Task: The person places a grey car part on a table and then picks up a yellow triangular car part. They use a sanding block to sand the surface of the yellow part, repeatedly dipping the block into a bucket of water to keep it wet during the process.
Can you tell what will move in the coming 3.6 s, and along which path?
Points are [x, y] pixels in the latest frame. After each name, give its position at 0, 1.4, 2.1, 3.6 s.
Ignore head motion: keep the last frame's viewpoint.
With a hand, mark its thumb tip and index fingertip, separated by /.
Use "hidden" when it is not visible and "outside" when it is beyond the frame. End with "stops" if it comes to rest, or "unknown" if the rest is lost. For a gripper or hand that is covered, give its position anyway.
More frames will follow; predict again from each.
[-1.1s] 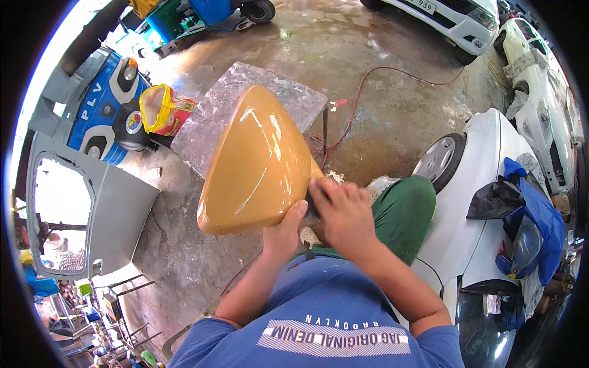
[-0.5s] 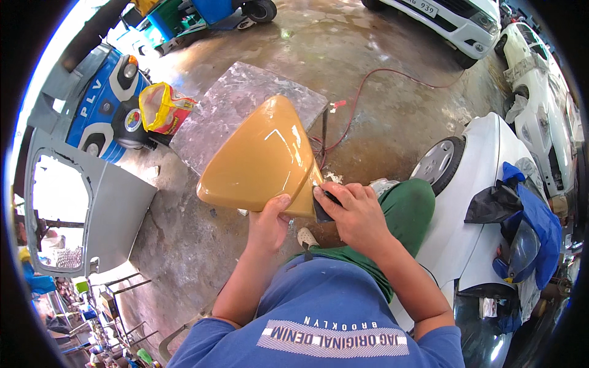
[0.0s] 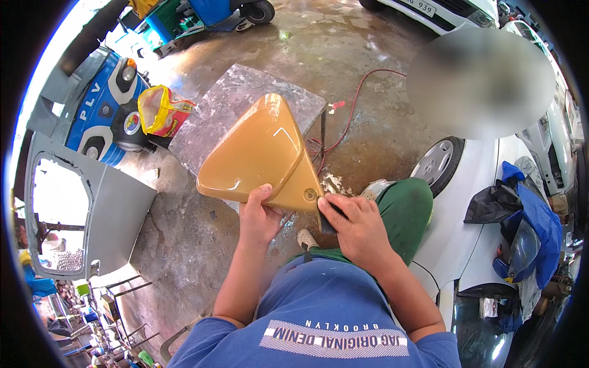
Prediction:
yellow triangular car part: [264, 159] [302, 194] [333, 147] [323, 158]
black sanding block: [329, 217] [364, 160] [364, 160] [442, 161]
left hand: [269, 189]/[271, 166] [293, 219]/[300, 200] [292, 145]/[305, 136] [298, 154]/[299, 143]
right hand: [339, 227]/[323, 205] [362, 153]/[354, 155] [356, 152]/[350, 149] [438, 151]/[439, 158]

